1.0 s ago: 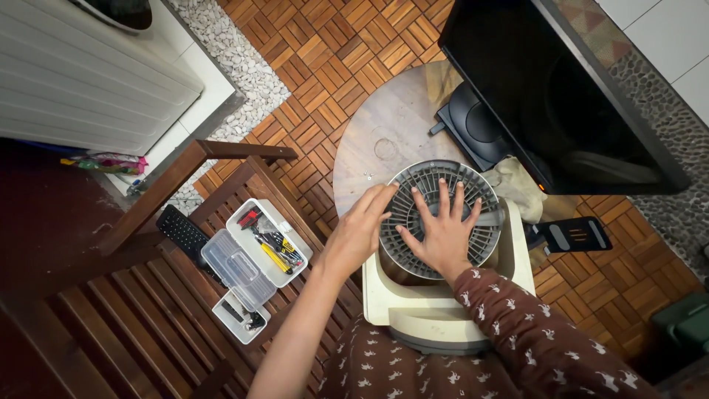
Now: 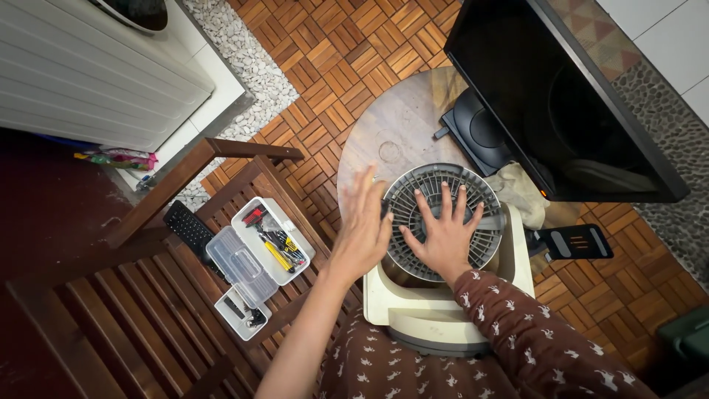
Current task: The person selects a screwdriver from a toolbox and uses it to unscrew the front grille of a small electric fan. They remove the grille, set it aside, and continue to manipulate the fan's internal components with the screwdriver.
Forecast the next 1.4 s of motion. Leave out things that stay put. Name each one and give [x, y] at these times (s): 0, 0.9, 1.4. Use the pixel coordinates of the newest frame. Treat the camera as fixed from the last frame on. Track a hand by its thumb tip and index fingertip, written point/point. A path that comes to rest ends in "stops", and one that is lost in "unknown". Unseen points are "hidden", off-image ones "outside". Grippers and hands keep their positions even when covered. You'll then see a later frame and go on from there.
left hand: [390, 207]/[380, 184] [393, 215]/[387, 191] [404, 213]/[405, 178]

